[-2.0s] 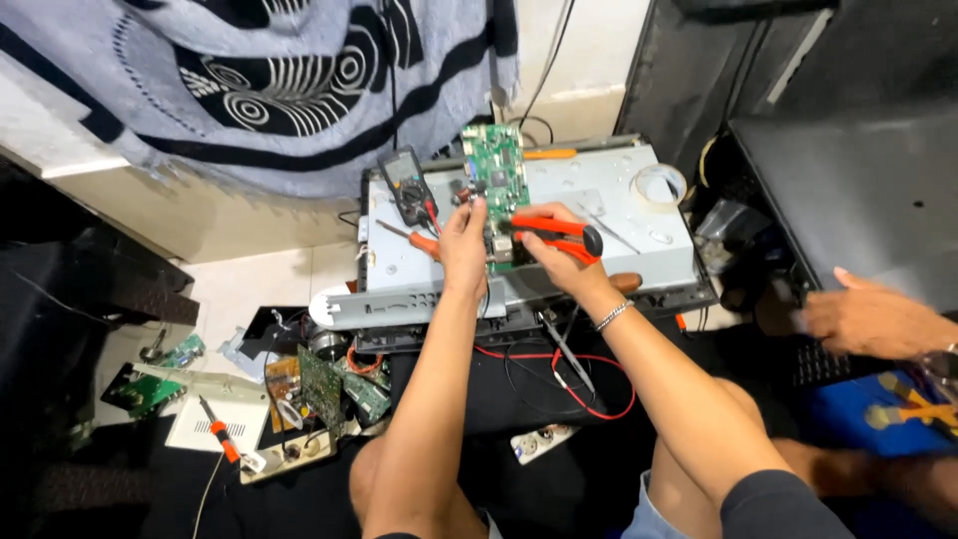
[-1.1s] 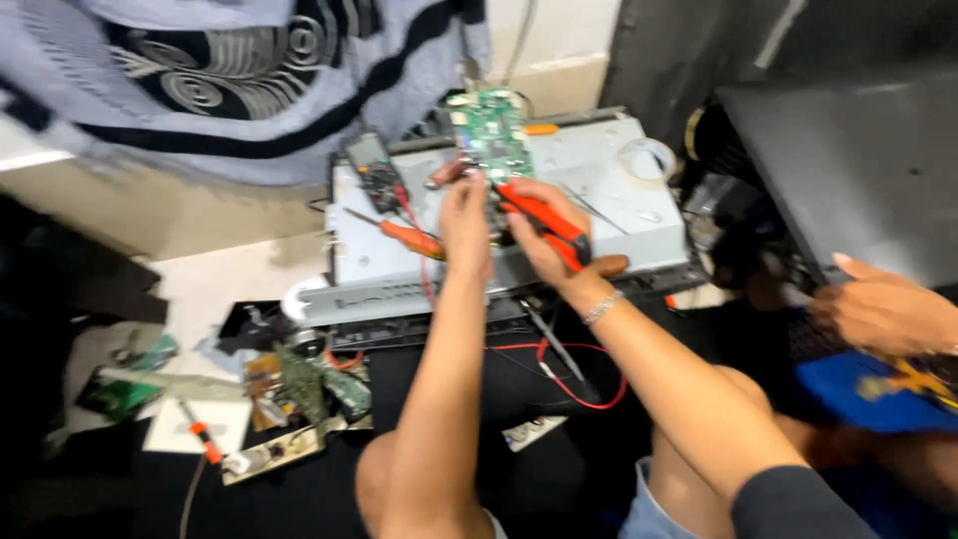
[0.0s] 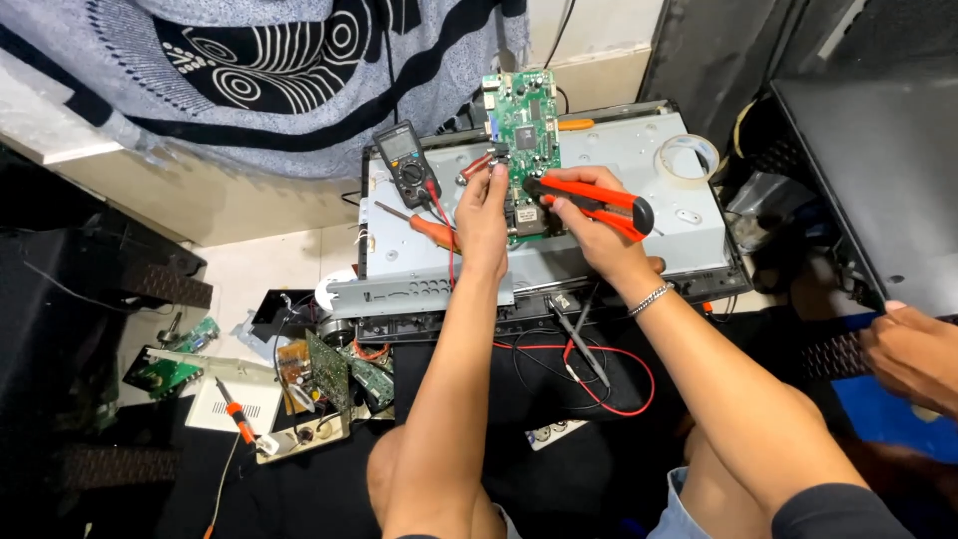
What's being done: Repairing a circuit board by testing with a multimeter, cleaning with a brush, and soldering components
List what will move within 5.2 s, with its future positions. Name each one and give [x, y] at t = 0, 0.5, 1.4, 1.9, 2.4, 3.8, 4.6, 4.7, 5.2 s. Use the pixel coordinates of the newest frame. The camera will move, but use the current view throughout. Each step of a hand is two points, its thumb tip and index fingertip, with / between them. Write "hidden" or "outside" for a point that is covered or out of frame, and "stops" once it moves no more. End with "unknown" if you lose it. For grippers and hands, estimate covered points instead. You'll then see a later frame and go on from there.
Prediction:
green circuit board: [525, 151] [527, 149] [526, 151] [530, 160] [538, 158] [543, 161] [545, 162] stops
orange utility knife: [593, 202] [584, 209] [587, 211] [573, 239] [606, 203] [594, 206] [602, 193] stops
left hand: [501, 169]/[500, 164] [504, 169]/[505, 164] [505, 167]/[502, 164] [510, 171]/[507, 173] [514, 171]/[511, 169] [515, 174]/[514, 170] [518, 175]/[514, 171] [521, 176]/[516, 171] [530, 180]/[521, 176]
right hand: [556, 198]/[561, 175] [547, 203]/[552, 180] [551, 204]/[557, 182] [543, 222]/[533, 207] [564, 199]/[568, 172] [550, 200]/[554, 177] [563, 183]/[574, 155] [564, 182]/[574, 153] [565, 185]/[571, 165]

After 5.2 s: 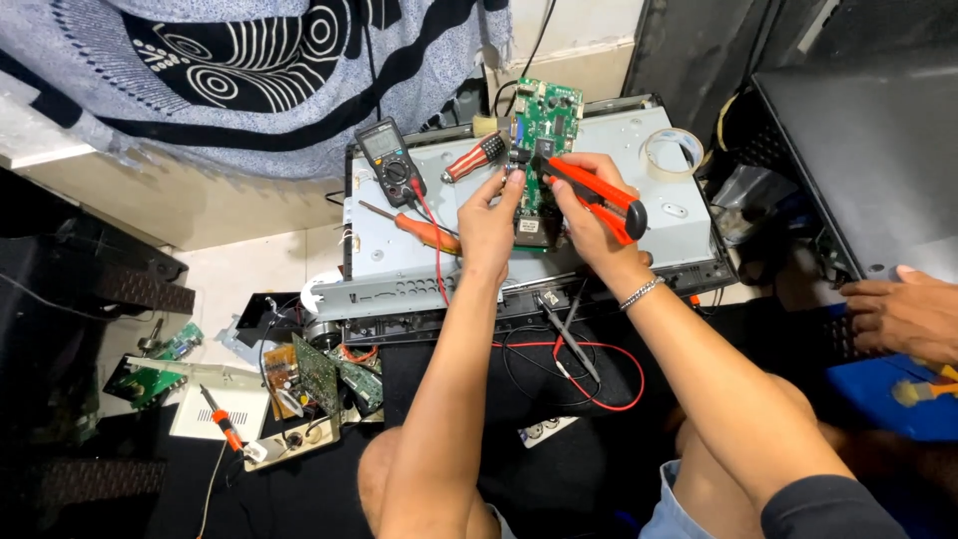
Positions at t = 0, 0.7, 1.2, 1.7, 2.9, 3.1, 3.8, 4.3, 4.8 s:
green circuit board: [540, 160] [523, 155] [543, 158] [541, 160] [456, 151] [477, 158] [518, 162] [539, 174] [541, 177]
orange utility knife: [597, 195] [617, 214] hidden [612, 194] [603, 190] [579, 217] stops
metal tweezers: [617, 200] [617, 200] hidden hidden hidden [611, 190] [601, 143] [552, 175] [553, 179]
left hand: [522, 174]/[512, 170] [511, 170]/[504, 169] [528, 174]/[519, 172] [527, 175]/[517, 174] [435, 145]/[437, 150] [454, 157]/[459, 157] [499, 157]/[496, 161] [527, 171]/[521, 176] [523, 171]/[521, 177]
right hand: [558, 179]/[564, 158] [547, 205]/[549, 188] [568, 180]/[575, 161] [560, 184]/[567, 166] [584, 211]/[607, 196] [601, 196]/[605, 192] [614, 164]/[614, 152] [560, 181]/[555, 172] [564, 179]/[559, 179]

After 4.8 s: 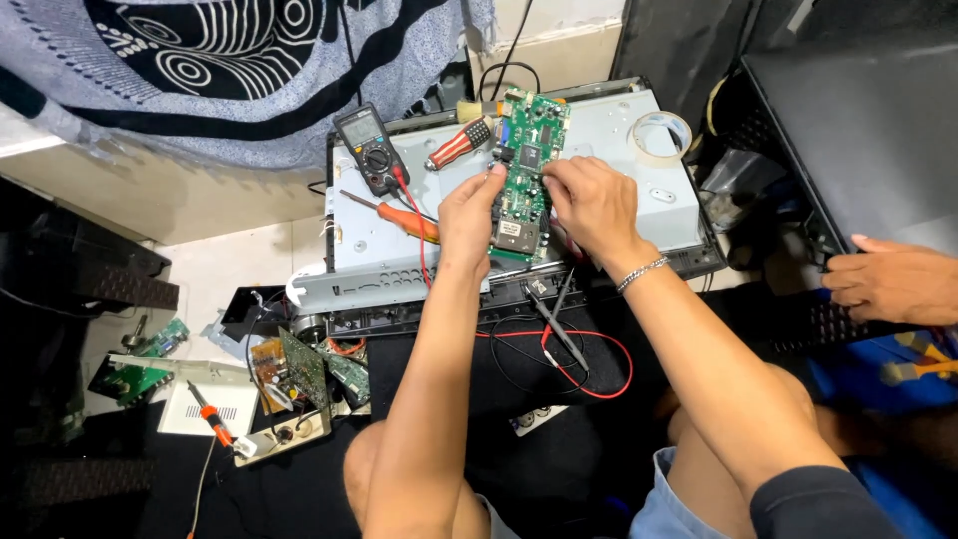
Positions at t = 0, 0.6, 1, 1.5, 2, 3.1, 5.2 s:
green circuit board: [527, 172] [530, 171] [533, 173] [523, 175] [527, 179] [529, 171] [515, 213]
left hand: [508, 166]/[506, 172] [507, 167]/[507, 172] [512, 169]/[510, 174] [495, 173]/[495, 177] [496, 172]/[495, 176] [510, 166]/[506, 170] [494, 185]/[501, 182]

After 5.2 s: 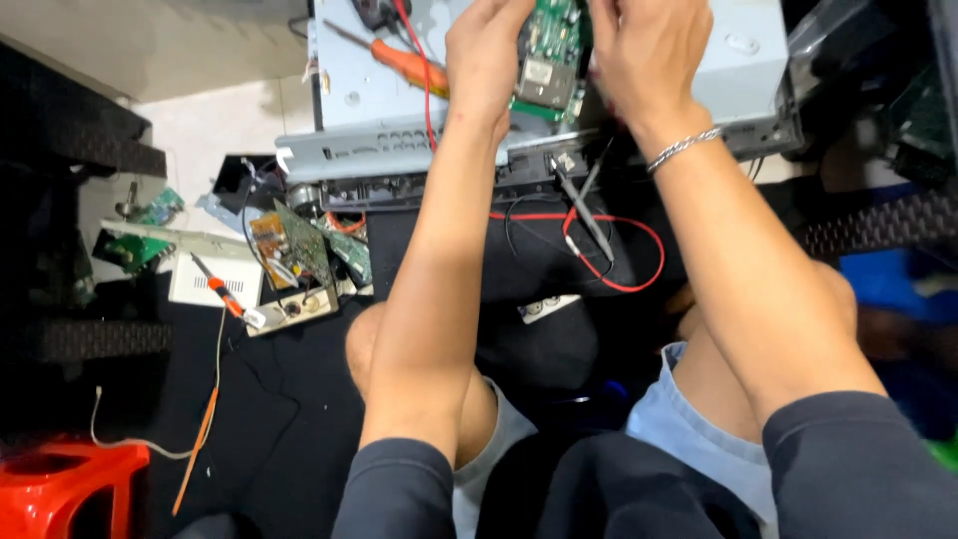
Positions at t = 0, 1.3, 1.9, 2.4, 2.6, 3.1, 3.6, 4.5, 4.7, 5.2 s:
green circuit board: [551, 45] outside outside outside outside outside outside outside outside outside
orange utility knife: hidden hidden [657, 17] [657, 17] [657, 17] [657, 17] outside outside outside outside

